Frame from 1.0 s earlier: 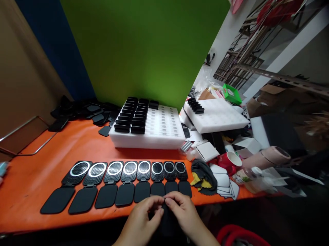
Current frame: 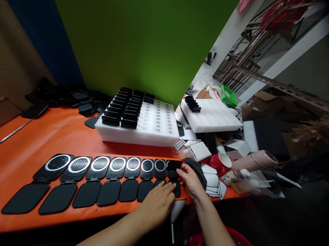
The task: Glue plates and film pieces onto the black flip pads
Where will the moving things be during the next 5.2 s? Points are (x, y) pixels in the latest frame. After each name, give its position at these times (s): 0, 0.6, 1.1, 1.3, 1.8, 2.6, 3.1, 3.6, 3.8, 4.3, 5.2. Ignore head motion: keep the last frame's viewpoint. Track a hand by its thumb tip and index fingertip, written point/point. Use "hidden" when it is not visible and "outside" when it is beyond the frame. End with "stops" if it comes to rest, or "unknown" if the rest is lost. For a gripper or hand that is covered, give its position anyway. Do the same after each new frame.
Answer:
film backing sheet, white with black border: (175, 210) (175, 210) (175, 210) (175, 210) (175, 209) (175, 209) (154, 178) (153, 184) (153, 207) (158, 202) (168, 202)
black film piece with ring: hidden hidden hidden hidden hidden hidden (159, 188) (166, 187) (182, 169) (164, 175) (160, 167)
left hand: (172, 203)/(176, 199) (171, 200)/(175, 198) (170, 200)/(175, 198) (170, 200)/(176, 195) (170, 200)/(176, 195) (171, 200)/(176, 195) (154, 184)/(156, 183) (154, 194)/(155, 191) (148, 210)/(154, 201) (155, 212)/(159, 202) (155, 207)/(168, 196)
right hand: (178, 169)/(178, 167) (176, 168)/(177, 170) (176, 168)/(177, 170) (176, 168)/(177, 170) (176, 168)/(176, 171) (175, 163)/(177, 158) (163, 194)/(160, 184) (175, 180)/(168, 183) (188, 176)/(183, 173) (171, 178)/(172, 180) (167, 168)/(166, 170)

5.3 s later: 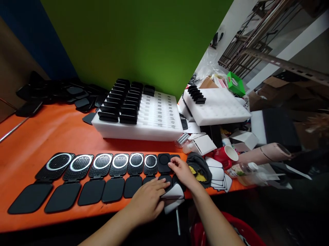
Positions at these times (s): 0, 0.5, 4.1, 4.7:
right hand: (171, 164)/(170, 165) (170, 163)/(170, 165) (188, 129)/(186, 127) (178, 124)/(179, 121)

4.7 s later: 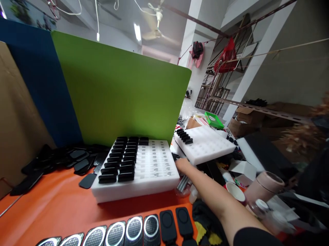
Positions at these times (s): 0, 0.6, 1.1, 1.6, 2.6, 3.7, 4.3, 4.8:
film backing sheet, white with black border: hidden (162, 169) outside outside outside outside outside outside
black film piece with ring: hidden hidden outside outside outside (150, 236) (150, 233) (150, 231)
right hand: (175, 167)/(175, 164) (187, 172)/(173, 161) outside outside/(159, 238) outside (157, 232)/(161, 234) stops

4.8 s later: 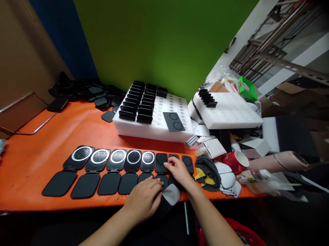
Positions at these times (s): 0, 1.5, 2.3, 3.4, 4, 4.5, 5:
film backing sheet, white with black border: (168, 200) (150, 177) (163, 215) (156, 197) (156, 196) (155, 195) (156, 191)
black film piece with ring: (162, 208) (154, 193) (159, 182) (145, 161) stops
left hand: (160, 192)/(165, 190) (157, 187)/(159, 187) (150, 225)/(154, 223) (143, 195)/(149, 190) (143, 195)/(150, 190) (143, 194)/(150, 191) (145, 192)/(149, 190)
right hand: (166, 164)/(168, 166) (161, 190)/(156, 185) (168, 185)/(165, 184) (152, 163)/(153, 165) (152, 162)/(153, 165) (149, 158)/(154, 160) (162, 187)/(161, 183)

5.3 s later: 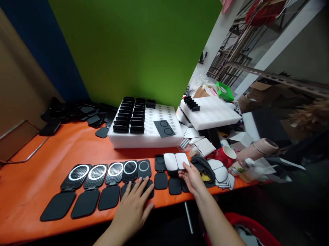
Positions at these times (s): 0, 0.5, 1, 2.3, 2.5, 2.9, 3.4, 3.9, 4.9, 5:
film backing sheet, white with black border: (164, 128) (164, 128) (135, 186) (128, 210) (132, 205) (133, 201) (131, 198) (142, 202) (145, 198) (145, 199)
black film piece with ring: (168, 132) (168, 132) (144, 184) (142, 173) (132, 169) (131, 153) (124, 153) (137, 160) (131, 170) (132, 170)
black film piece with ring: (163, 124) (163, 124) (125, 182) (122, 209) (131, 201) (131, 194) (131, 188) (143, 194) (145, 190) (145, 190)
left hand: (150, 202)/(155, 184) (149, 201)/(158, 189) (129, 191)/(136, 185) (121, 222)/(130, 202) (123, 213)/(133, 197) (123, 205)/(131, 189) (119, 194)/(125, 185) (128, 210)/(137, 201) (134, 201)/(140, 190) (134, 201)/(140, 190)
right hand: (182, 162)/(181, 163) (170, 147)/(170, 135) (152, 200)/(140, 198) (144, 177)/(148, 178) (136, 168)/(138, 168) (133, 165)/(132, 159) (126, 179)/(125, 159) (140, 165)/(141, 162) (137, 168)/(138, 169) (137, 169)/(138, 169)

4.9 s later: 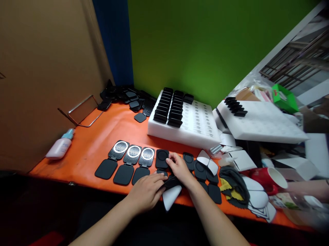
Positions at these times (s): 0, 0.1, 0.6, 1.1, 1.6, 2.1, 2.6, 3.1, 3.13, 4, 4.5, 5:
film backing sheet, white with black border: (171, 190) (171, 190) (172, 192) (172, 192) (172, 192) (172, 192) (168, 185) (160, 209) (159, 210) (154, 190) stops
black film piece with ring: (162, 159) (162, 159) (163, 158) (164, 158) (164, 159) (163, 159) (170, 158) (170, 158) (170, 158) hidden hidden hidden
black film piece with ring: (171, 182) (171, 182) (171, 182) (171, 182) (171, 182) (170, 182) (163, 176) (156, 191) (155, 192) (155, 154) (146, 156) (146, 156)
left hand: (163, 189)/(169, 181) (163, 188)/(169, 181) (163, 188)/(169, 181) (163, 187)/(168, 181) (163, 187)/(168, 180) (163, 187)/(168, 180) (163, 184)/(165, 180) (157, 207)/(160, 199) (156, 208)/(160, 199) (149, 185)/(152, 186) (146, 184)/(150, 184) (147, 183)/(149, 185)
right hand: (168, 159)/(168, 160) (168, 159)/(168, 160) (169, 160)/(168, 160) (169, 160)/(169, 161) (168, 160)/(168, 161) (167, 157)/(168, 159) (176, 170)/(171, 163) (164, 195)/(157, 200) (165, 195)/(158, 201) (162, 158)/(162, 155) (150, 157)/(152, 159) (150, 157)/(152, 160)

